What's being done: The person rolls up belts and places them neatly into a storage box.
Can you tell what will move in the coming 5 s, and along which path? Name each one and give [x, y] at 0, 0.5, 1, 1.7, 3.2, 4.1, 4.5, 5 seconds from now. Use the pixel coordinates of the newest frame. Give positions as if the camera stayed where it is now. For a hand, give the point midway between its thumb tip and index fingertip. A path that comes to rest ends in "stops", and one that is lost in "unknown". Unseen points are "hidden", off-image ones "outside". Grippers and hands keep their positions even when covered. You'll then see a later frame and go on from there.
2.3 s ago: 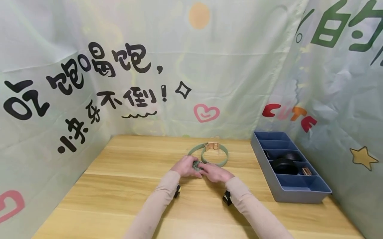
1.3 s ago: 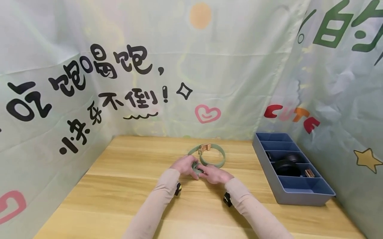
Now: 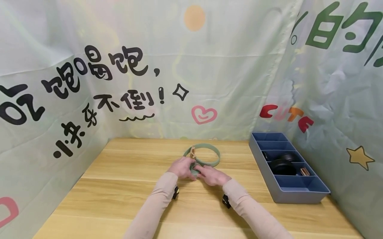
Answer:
right hand: [198, 174] [199, 173] [199, 173] [201, 172] [228, 155] [203, 170] [200, 172] [198, 172]

